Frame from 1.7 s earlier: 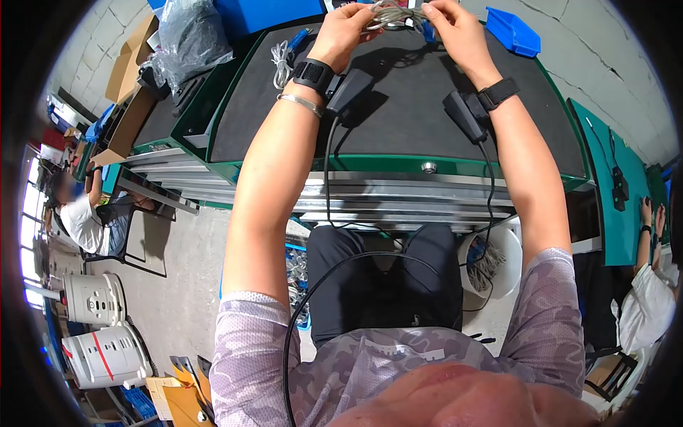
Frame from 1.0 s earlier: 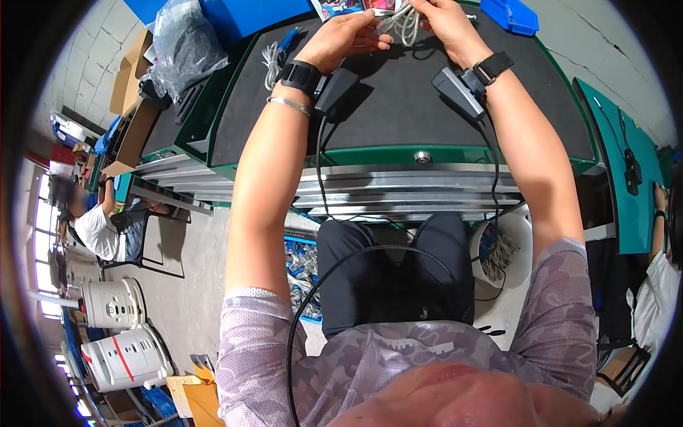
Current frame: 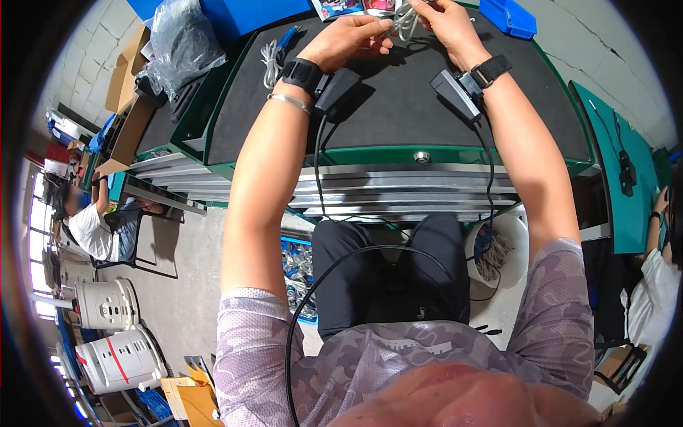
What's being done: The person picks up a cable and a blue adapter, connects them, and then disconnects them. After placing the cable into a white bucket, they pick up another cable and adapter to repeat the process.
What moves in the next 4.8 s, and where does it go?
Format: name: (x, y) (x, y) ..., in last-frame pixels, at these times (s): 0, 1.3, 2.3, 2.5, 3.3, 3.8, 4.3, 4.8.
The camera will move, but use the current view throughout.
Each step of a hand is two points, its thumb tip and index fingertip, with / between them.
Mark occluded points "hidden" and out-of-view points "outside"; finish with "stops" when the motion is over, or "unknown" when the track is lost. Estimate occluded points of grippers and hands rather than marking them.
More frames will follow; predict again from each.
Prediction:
coiled grey cable with blue adapter: (406, 16) (400, 20) (400, 5) (406, 5) (420, 14) (413, 19) (413, 15) (431, 17)
left hand: (389, 23)/(395, 34) (380, 3)/(394, 20) (387, 12)/(386, 8) (397, 23)/(387, 4) (404, 41)/(398, 31) (413, 35)/(414, 40) (412, 41)/(412, 41) (394, 10)/(406, 27)
right hand: outside/(411, 6) (419, 6)/(414, 10) outside outside outside outside/(402, 5) outside outside/(426, 7)

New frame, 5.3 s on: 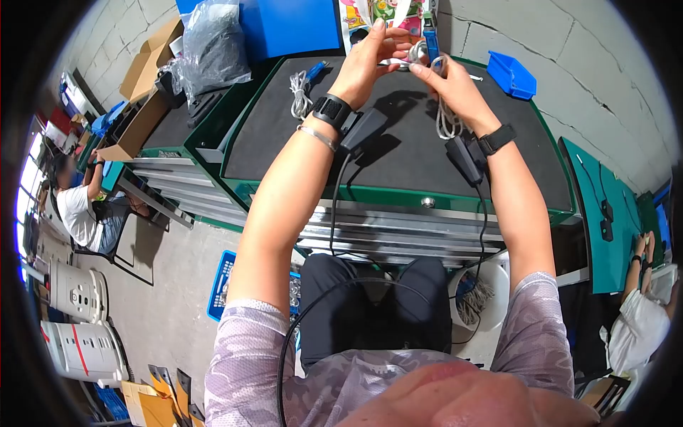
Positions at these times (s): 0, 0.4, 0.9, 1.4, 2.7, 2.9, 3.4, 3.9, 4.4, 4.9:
coiled grey cable with blue adapter: (435, 68) (438, 57) (431, 60) (433, 88) (449, 54) (452, 56) (451, 59) (454, 60) (448, 60) (446, 61)
left hand: (380, 24)/(409, 35) (382, 28)/(402, 43) (383, 39)/(392, 54) (381, 38)/(386, 54) (425, 67)/(427, 54) (435, 86)/(431, 58) (426, 85)/(421, 56) (422, 87)/(418, 58) (424, 94)/(412, 71) (424, 96)/(413, 71)
right hand: (416, 64)/(415, 66) (424, 70)/(441, 54) (417, 72)/(430, 55) (426, 63)/(416, 77) (465, 45)/(437, 59) (467, 48)/(449, 53) (464, 56)/(448, 50) (464, 59)/(443, 48) (453, 59)/(438, 53) (455, 57)/(440, 55)

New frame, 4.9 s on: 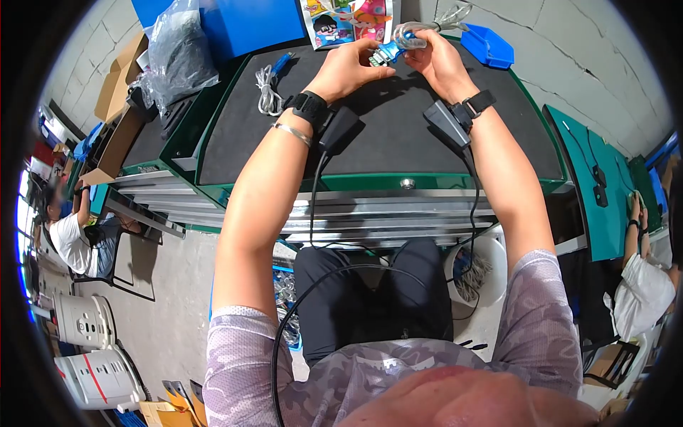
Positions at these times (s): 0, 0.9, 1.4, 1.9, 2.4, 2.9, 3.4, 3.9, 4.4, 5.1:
left hand: (391, 74)/(378, 50) (389, 68)/(377, 43) (381, 71)/(374, 49) (373, 41)/(382, 56) (392, 59)/(390, 67) (387, 49)/(394, 70) (393, 57)/(394, 66) (384, 49)/(386, 66) (381, 49)/(387, 72) (389, 49)/(388, 73)

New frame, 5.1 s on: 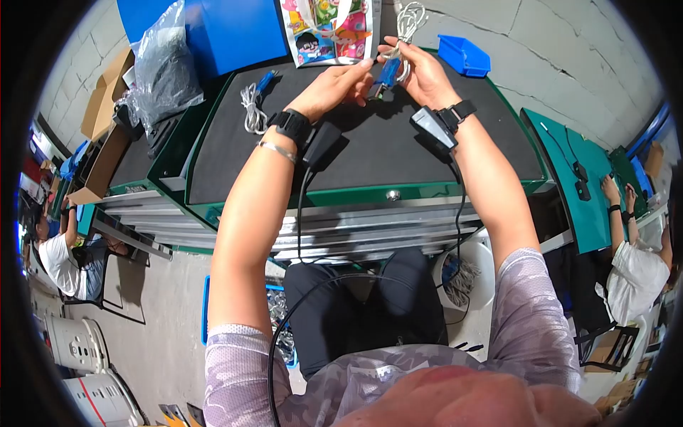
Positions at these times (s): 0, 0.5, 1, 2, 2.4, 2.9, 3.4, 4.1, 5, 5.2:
coiled grey cable with blue adapter: (399, 51) (388, 52) (380, 53) (363, 75) (340, 65) (341, 65) (347, 58) (335, 69) (355, 63) (366, 52)
left hand: (372, 66)/(370, 88) (371, 64)/(370, 58) (380, 76)/(373, 76) (353, 53)/(359, 54) (326, 36)/(334, 45) (325, 44)/(334, 53) (334, 41)/(347, 56) (307, 35)/(316, 53) (344, 39)/(351, 51) (336, 38)/(338, 35)
right hand: (403, 43)/(385, 41) (395, 44)/(378, 41) (390, 46)/(370, 45) (371, 57)/(350, 65) (368, 56)/(344, 70) (361, 70)/(347, 73) (366, 70)/(361, 58) (362, 73)/(345, 79) (372, 56)/(355, 68) (385, 49)/(372, 65)

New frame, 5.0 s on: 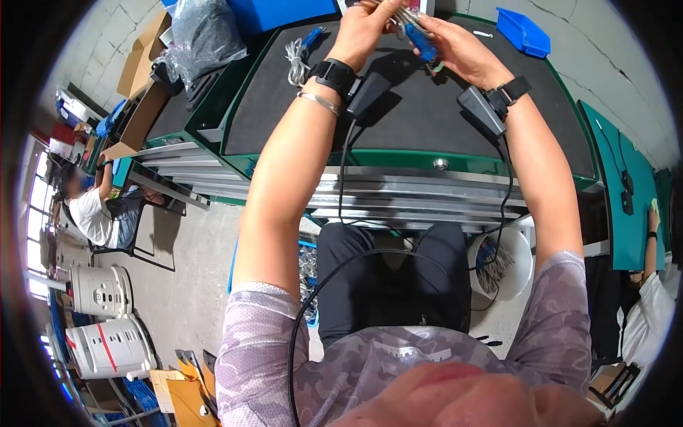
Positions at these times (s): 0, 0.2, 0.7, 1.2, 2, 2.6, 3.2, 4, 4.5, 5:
coiled grey cable with blue adapter: (408, 21) (420, 12) (414, 9) (425, 12) (520, 210) (529, 282) (496, 260) (494, 257) (491, 261) (496, 252)
left hand: outside/(404, 8) outside outside outside unknown
right hand: (426, 15)/(408, 27) (441, 11)/(426, 26) (444, 11)/(432, 32) (444, 10)/(436, 29) unknown

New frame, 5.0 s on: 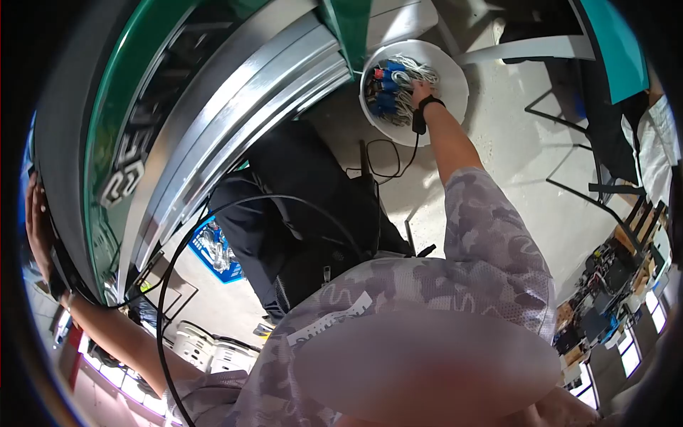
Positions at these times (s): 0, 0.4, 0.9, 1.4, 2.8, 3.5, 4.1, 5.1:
left hand: (44, 190)/(45, 180) (44, 193)/(43, 181) (46, 194)/(44, 178) (45, 190)/(42, 171) (35, 230)/(34, 232) unknown
right hand: (411, 92)/(414, 79) (427, 106)/(424, 95) (434, 120)/(425, 116) (406, 119)/(404, 114) unknown

